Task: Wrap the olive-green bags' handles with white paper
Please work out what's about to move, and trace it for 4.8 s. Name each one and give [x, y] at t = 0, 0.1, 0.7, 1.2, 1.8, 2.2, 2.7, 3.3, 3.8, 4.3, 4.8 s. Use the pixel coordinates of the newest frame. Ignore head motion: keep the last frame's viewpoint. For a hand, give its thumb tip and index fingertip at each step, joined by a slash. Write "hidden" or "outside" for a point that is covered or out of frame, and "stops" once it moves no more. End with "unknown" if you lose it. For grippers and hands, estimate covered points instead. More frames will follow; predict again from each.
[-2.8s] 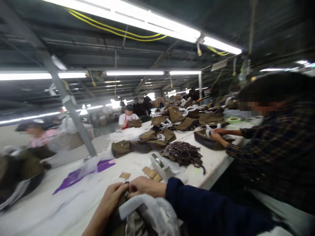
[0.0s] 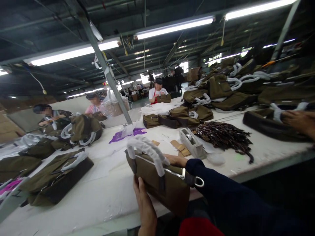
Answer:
olive-green bag with white-wrapped handles: [161, 184] [163, 180] [160, 183] [154, 179] [160, 180] [158, 185] [160, 189] [160, 189] [161, 187] [165, 183] [163, 184]
left hand: [141, 179]/[136, 173] [138, 178]/[134, 173] [137, 138]/[139, 139] [141, 151]/[145, 155] [130, 163]/[129, 176] [133, 165]/[133, 177] [145, 168]/[149, 155] [139, 150]/[144, 161] [141, 153]/[141, 154] [141, 146]/[140, 138] [141, 151]/[142, 147]

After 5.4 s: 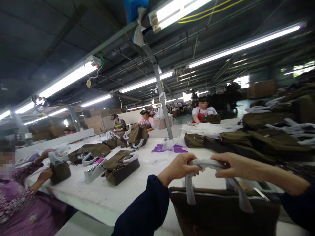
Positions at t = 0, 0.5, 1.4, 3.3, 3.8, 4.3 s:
olive-green bag with white-wrapped handles: [222, 213] [214, 209] [225, 198] hidden hidden [196, 174]
left hand: [205, 170]/[201, 168] [201, 189]/[201, 178] [203, 135]/[210, 140] unknown
right hand: [215, 173]/[215, 171] [213, 163]/[217, 165] [236, 158]/[231, 155] [207, 167]/[205, 166] [202, 161]/[203, 161] [209, 148]/[208, 149]

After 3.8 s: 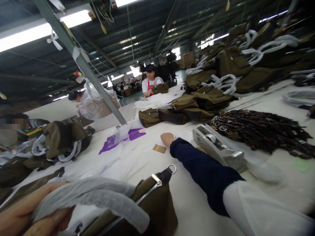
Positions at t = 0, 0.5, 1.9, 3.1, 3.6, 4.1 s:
small white paper strip: hidden [172, 119] outside hidden hidden hidden
right hand: [160, 141]/[161, 139] [164, 126]/[163, 128] outside unknown

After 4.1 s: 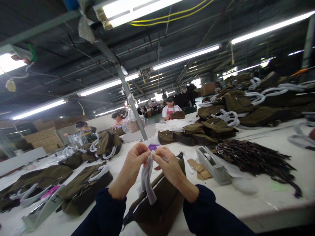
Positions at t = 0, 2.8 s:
olive-green bag with white-wrapped handles: [160, 202] [165, 213]
left hand: [152, 153]/[147, 152] [161, 161]/[161, 155]
right hand: [153, 154]/[155, 159] [154, 157]/[150, 167]

